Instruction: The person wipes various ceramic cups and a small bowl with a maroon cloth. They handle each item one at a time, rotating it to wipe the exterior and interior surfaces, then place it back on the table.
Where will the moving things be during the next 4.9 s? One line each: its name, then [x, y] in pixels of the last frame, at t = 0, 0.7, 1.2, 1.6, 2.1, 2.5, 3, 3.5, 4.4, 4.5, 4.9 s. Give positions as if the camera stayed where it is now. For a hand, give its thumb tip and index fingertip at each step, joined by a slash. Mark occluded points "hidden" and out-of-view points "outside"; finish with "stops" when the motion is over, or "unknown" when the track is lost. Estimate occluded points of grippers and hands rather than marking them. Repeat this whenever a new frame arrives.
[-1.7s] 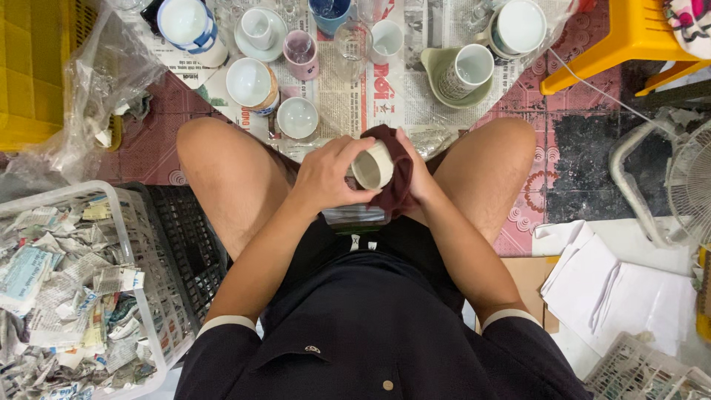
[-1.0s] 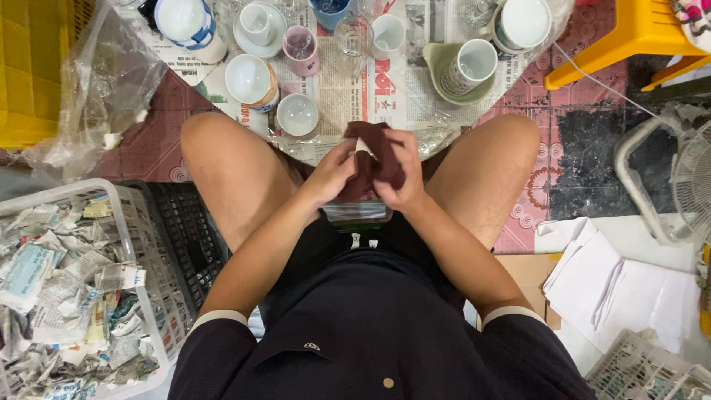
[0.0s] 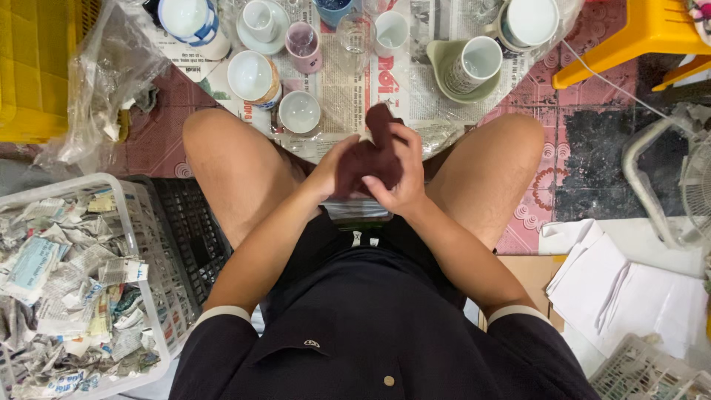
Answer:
cream ribbed ceramic cup: [378, 163] [376, 168] [371, 162] [366, 157] [354, 157] [364, 151] [365, 162] [367, 144] [366, 144] [351, 135] [343, 136]
maroon cloth: [370, 158] [394, 164] [369, 158] [388, 153] [381, 158] [376, 159] [389, 153] [378, 157] [398, 166] [403, 159] [370, 168]
left hand: [373, 154]/[380, 142] [376, 185]/[376, 141] [353, 147]/[370, 134] [371, 178]/[362, 137] [373, 176]/[359, 142] [379, 180]/[370, 137] [376, 179]/[372, 144] [378, 169]/[371, 138] [384, 173]/[356, 121] [365, 162]/[338, 114] [327, 133]/[354, 121]
right hand: [367, 175]/[386, 135] [406, 129]/[379, 132] [362, 180]/[375, 143] [398, 134]/[390, 125] [389, 154]/[389, 135] [384, 155]/[382, 131] [405, 132]/[395, 119] [388, 156]/[386, 125] [403, 127]/[381, 134] [430, 123]/[401, 118] [401, 177]/[376, 151]

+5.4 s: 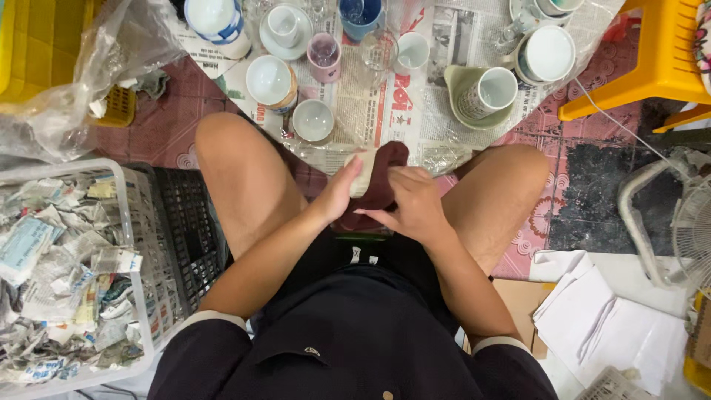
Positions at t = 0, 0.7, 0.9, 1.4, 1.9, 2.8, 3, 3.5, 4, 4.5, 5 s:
cream ribbed ceramic cup: [362, 173] [385, 169] [387, 169] [389, 165] [383, 181] [445, 57] [491, 39] [523, 33] [498, 47] [484, 33] [484, 33]
maroon cloth: [383, 178] [398, 186] [396, 191] [406, 180] [404, 182] [523, 190] [517, 190] [491, 192] [484, 191] [490, 148] [419, 130]
left hand: [355, 154]/[382, 154] [386, 187]/[377, 150] [354, 146]/[382, 171] [386, 182]/[386, 157] [390, 201]/[398, 154] [454, 82]/[455, 49] [514, 68]/[497, 8] [535, 51]/[525, 7] [502, 72]/[500, 25] [422, 98]/[429, 74] [321, 146]/[318, 134]
right hand: [361, 214]/[377, 179] [409, 169]/[394, 171] [387, 195]/[386, 190] [405, 179]/[403, 180] [425, 155]/[405, 173] [574, 153]/[531, 142] [559, 153]/[519, 144] [518, 163]/[480, 154] [507, 169]/[472, 157] [514, 140]/[487, 111] [397, 143]/[381, 107]

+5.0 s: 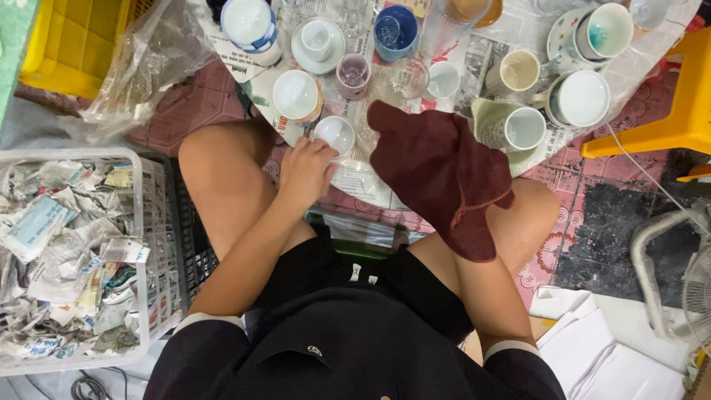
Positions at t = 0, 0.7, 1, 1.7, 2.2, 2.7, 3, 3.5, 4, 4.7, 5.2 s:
maroon cloth: [441, 172] [352, 196] [378, 191] [394, 176] [394, 175] [395, 185] [406, 188] [426, 210] [486, 282] [471, 230] [403, 205]
small tan bowl with white interior: [332, 137] [342, 178] [366, 173] [379, 157] [379, 154] [383, 164] [394, 163] [401, 178] [479, 255] [459, 210] [406, 179]
left hand: [340, 164]/[338, 152] [337, 142]/[348, 157] [353, 156]/[376, 169] [365, 172]/[386, 139] [371, 166]/[379, 138] [379, 195]/[396, 165] [388, 193]/[403, 147] [418, 202]/[423, 186] [515, 276]/[518, 253] [437, 228]/[445, 206] [371, 193]/[384, 193]
right hand: [417, 182]/[406, 142] [348, 208]/[348, 188] [371, 206]/[376, 190] [378, 196]/[385, 176] [383, 189]/[387, 168] [394, 186]/[393, 171] [413, 179]/[407, 173] [423, 237]/[423, 205] [483, 301]/[483, 258] [486, 222]/[476, 205] [394, 216]/[396, 198]

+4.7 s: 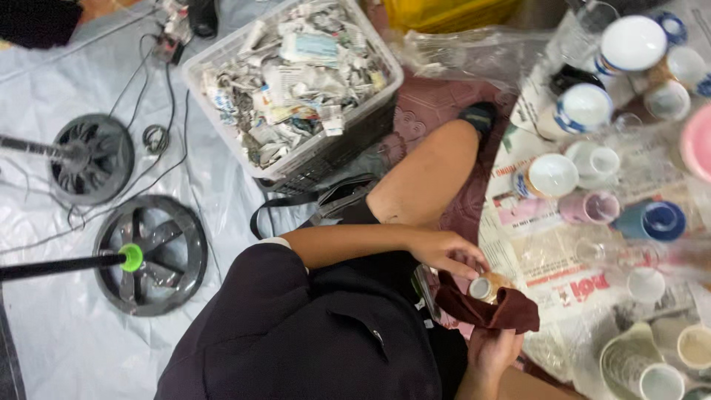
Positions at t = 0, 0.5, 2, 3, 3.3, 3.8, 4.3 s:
maroon cloth: [492, 308] [454, 245] [459, 246] [439, 226] [432, 221] [456, 270] [479, 242]
small tan bowl with white interior: [491, 288] [459, 224] [456, 219] [440, 200] [438, 197] [470, 249] [447, 210]
left hand: [472, 279]/[489, 271] [442, 213]/[447, 224] [427, 239]/[462, 199] [430, 210]/[454, 189] [439, 183]/[456, 192] [452, 258]/[503, 266] [458, 186]/[466, 210]
right hand: [511, 312]/[512, 293] [441, 247]/[452, 235] [456, 245]/[461, 233] [435, 234]/[429, 220] [434, 232]/[436, 214] [451, 269]/[433, 267] [432, 253]/[466, 239]

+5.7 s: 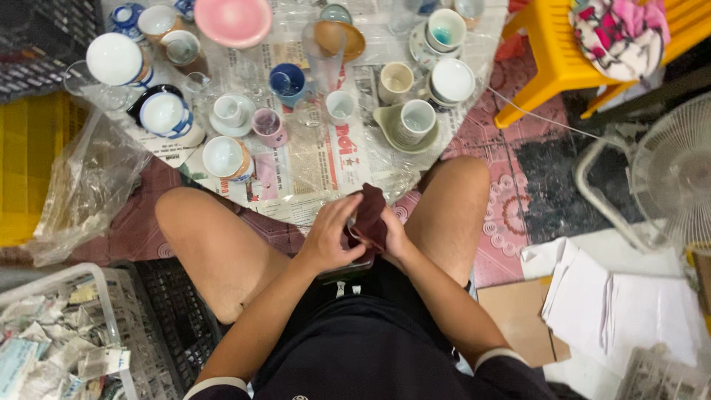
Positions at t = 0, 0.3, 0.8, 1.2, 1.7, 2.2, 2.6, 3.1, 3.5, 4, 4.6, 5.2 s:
maroon cloth: [369, 220] [376, 212] [375, 212] [376, 213] [375, 197] [381, 199] [367, 208] [363, 216] [364, 242] [366, 206] [372, 215] [388, 196]
small tan bowl with white interior: [353, 231] [355, 220] [357, 209] [360, 221] [359, 220] [355, 207] [352, 231] [342, 219] [352, 207] [349, 222] [358, 210] [330, 185]
left hand: [364, 245]/[358, 195] [362, 237]/[357, 186] [356, 235]/[352, 186] [361, 248]/[352, 192] [357, 243]/[355, 199] [350, 240]/[353, 194] [345, 226]/[352, 217] [336, 229]/[339, 202] [348, 228]/[351, 185] [348, 226]/[350, 217] [358, 234]/[349, 188] [337, 208]/[316, 168]
right hand: [383, 205]/[363, 198] [386, 204]/[362, 201] [354, 220]/[344, 204] [355, 220]/[350, 203] [357, 206]/[351, 192] [367, 200]/[363, 186] [354, 218]/[354, 198] [354, 227]/[351, 198] [351, 212]/[344, 203] [358, 213]/[356, 195] [351, 217]/[351, 193] [379, 204]/[379, 174]

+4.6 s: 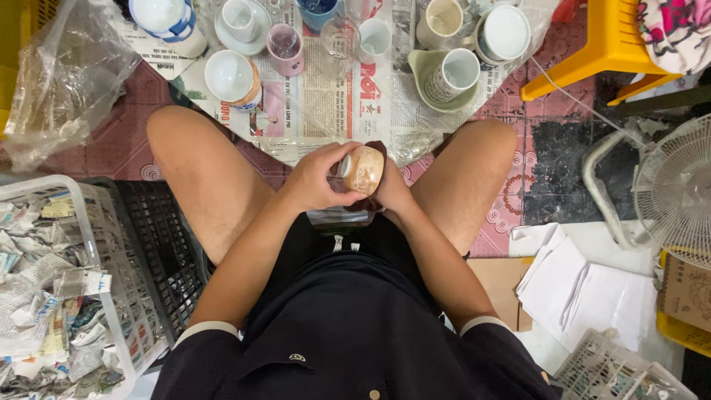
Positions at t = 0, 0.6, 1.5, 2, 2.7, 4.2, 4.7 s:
maroon cloth: [375, 178] [399, 161] [387, 176] [406, 178] [424, 172] [365, 156] [350, 161]
small tan bowl with white interior: [362, 170] [338, 136] [382, 147] [410, 145] [414, 139] [345, 139] [343, 138]
left hand: [359, 197]/[359, 144] [341, 164]/[326, 112] [278, 241]/[274, 228] [390, 249]/[392, 224] [375, 166]/[383, 158] [338, 166]/[350, 114] [338, 141]/[334, 150]
right hand: [352, 176]/[357, 149] [387, 168]/[393, 134] [385, 175]/[400, 151] [418, 169]/[437, 154] [418, 163]/[431, 134] [371, 125]/[345, 123] [331, 171]/[329, 147]

